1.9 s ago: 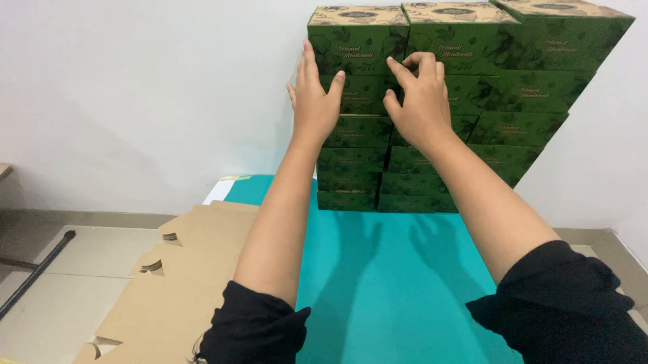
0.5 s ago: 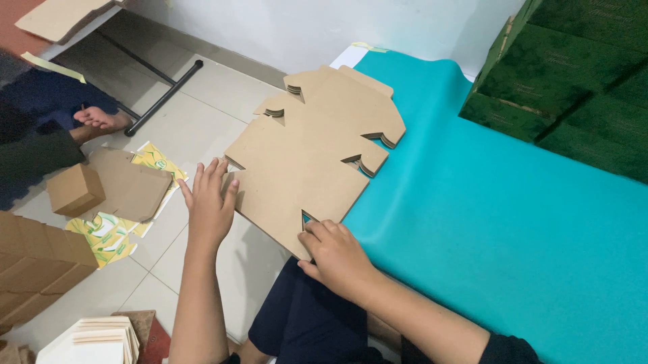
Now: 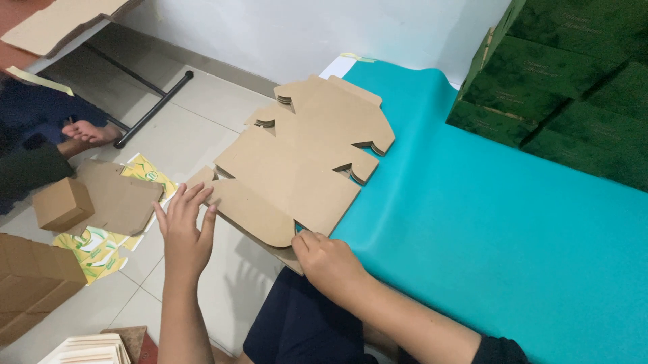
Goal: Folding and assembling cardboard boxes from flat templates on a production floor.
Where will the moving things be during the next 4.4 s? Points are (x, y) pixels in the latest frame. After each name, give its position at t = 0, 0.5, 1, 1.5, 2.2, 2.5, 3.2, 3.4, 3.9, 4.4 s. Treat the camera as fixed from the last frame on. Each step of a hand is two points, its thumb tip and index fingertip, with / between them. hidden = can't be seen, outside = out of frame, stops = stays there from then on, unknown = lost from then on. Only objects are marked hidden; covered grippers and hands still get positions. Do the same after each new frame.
green and brown cardboard box template: (302, 162) (333, 170) (583, 269) (589, 254) (576, 262) (575, 266) (572, 264) (572, 264) (569, 264) (564, 269)
left hand: (215, 206)/(212, 191) (258, 236)/(261, 233) (486, 320)/(491, 314) (503, 286)/(523, 265) (498, 334)/(527, 287) (495, 321)/(527, 287) (478, 357)/(506, 276) (476, 359)/(505, 275) (468, 359)/(504, 276) (487, 337)/(518, 290)
right hand: (303, 252)/(301, 245) (396, 251)/(382, 246) outside (494, 329)/(526, 294) (503, 329)/(526, 297) (504, 328)/(526, 300) (503, 327)/(528, 299) (503, 327)/(528, 301) (503, 329)/(526, 299) (497, 338)/(530, 302)

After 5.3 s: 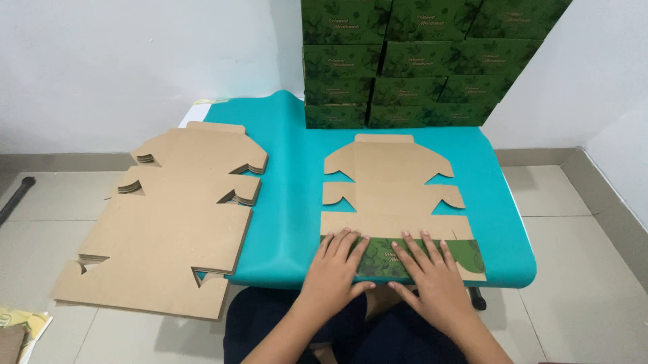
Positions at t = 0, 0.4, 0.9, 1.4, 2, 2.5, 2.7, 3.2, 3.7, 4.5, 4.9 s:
green and brown cardboard box template: (395, 207) (377, 234) (373, 239) (369, 224) (372, 225) (385, 235) (387, 235) (388, 214) (378, 217) (374, 217) (417, 189)
left hand: (374, 285)/(363, 237) (353, 327)/(364, 311) (391, 311)/(385, 260) (370, 290)/(349, 245) (352, 284)/(323, 237) (344, 278)/(324, 228) (342, 272)/(319, 232) (342, 224)/(316, 190) (369, 317)/(362, 269) (373, 323)/(358, 268) (372, 326)/(360, 271)
right hand: (388, 285)/(396, 243) (401, 300)/(387, 282) (381, 230)/(374, 214) (379, 276)/(396, 238) (385, 278)/(400, 243) (398, 288)/(409, 257) (397, 290)/(411, 258) (367, 284)/(378, 249) (365, 283)/(373, 249) (443, 209)/(463, 191) (486, 194)/(486, 188)

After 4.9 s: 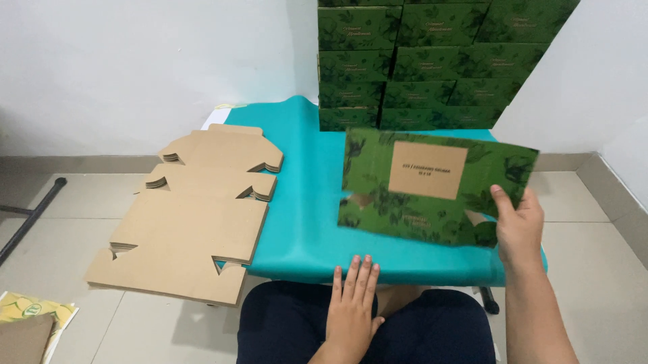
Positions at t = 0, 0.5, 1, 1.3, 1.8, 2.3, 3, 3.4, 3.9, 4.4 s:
green and brown cardboard box template: (430, 187) (422, 214) (419, 215) (419, 213) (417, 214) (413, 212) (417, 213) (417, 214) (417, 213) (416, 208)
left hand: (385, 320)/(374, 265) (348, 288)/(331, 251) (320, 259)/(318, 250) (320, 237)/(310, 226) (328, 259)/(328, 232) (336, 267)/(334, 233) (365, 268)/(350, 234) (361, 269)/(349, 235) (370, 297)/(350, 232) (366, 291)/(350, 232)
right hand: (498, 191)/(498, 186) (393, 266)/(386, 244) (370, 291)/(385, 252) (350, 273)/(365, 239) (331, 270)/(345, 233) (342, 277)/(345, 234) (382, 241)/(384, 231) (374, 250)/(382, 241) (358, 260)/(360, 237) (418, 296)/(430, 268)

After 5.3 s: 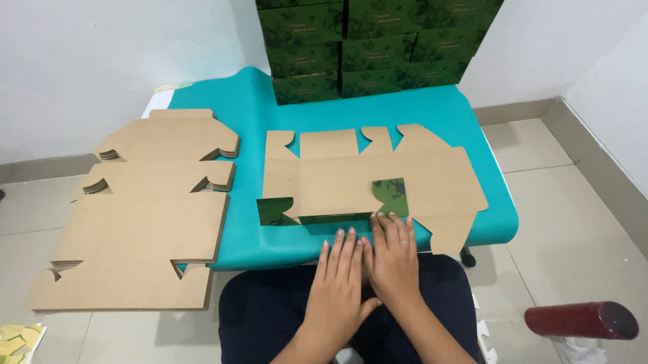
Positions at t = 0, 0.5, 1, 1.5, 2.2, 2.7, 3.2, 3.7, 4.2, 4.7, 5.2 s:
green and brown cardboard box template: (370, 184) (369, 187) (368, 182) (372, 182) (387, 202) (373, 200) (374, 197) (380, 201) (379, 186) (373, 182) (371, 185)
left hand: (382, 302)/(361, 241) (384, 267)/(382, 215) (384, 264)/(381, 216) (392, 264)/(377, 216) (367, 276)/(342, 226) (349, 291)/(343, 275) (347, 293)/(353, 281) (341, 294)/(346, 287) (271, 218)/(263, 201) (280, 220)/(279, 219) (285, 221)/(281, 225)
right hand: (363, 240)/(375, 215) (398, 277)/(411, 247) (403, 236)/(413, 212) (442, 239)/(457, 219) (418, 311)/(409, 290) (359, 302)/(349, 286) (361, 290)/(351, 256) (395, 290)/(382, 261) (367, 262)/(353, 243) (314, 210)/(317, 181) (309, 238)/(308, 221)

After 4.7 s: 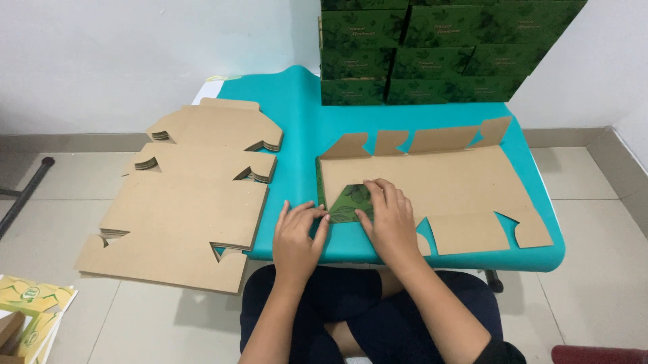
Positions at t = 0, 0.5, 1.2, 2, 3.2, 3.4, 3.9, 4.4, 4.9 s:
left hand: (326, 216)/(325, 214) (330, 217)/(325, 221) (328, 218)/(322, 218) (408, 254)/(394, 218) (410, 260)/(389, 219) (422, 262)/(387, 219) (427, 278)/(414, 216) (423, 281)/(415, 214) (421, 282)/(417, 214)
right hand: (359, 210)/(366, 181) (352, 237)/(352, 220) (391, 269)/(375, 224) (403, 214)/(409, 207) (445, 260)/(447, 236) (451, 218)/(473, 200) (425, 229)/(431, 220) (437, 237)/(443, 221) (526, 276)/(529, 231)

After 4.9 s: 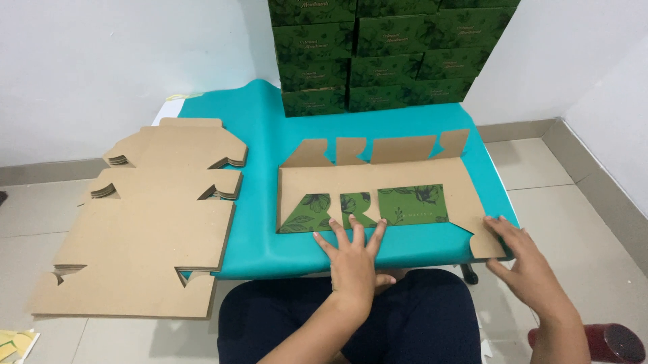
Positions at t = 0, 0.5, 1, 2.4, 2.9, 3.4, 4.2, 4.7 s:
green and brown cardboard box template: (377, 189) (377, 186) (376, 184) (356, 167) (350, 168) (353, 169) (354, 169) (355, 163)
left hand: (392, 281)/(381, 216) (392, 282)/(381, 216) (399, 274)/(374, 214) (375, 202)/(374, 197) (376, 201)/(376, 197) (379, 200)/(378, 197) (331, 201)/(327, 196) (371, 195)/(371, 195)
right hand: (487, 264)/(485, 221) (469, 218)/(486, 203) (456, 204)/(450, 180) (413, 188)/(402, 177) (417, 189)/(401, 182) (409, 191)/(410, 186) stops

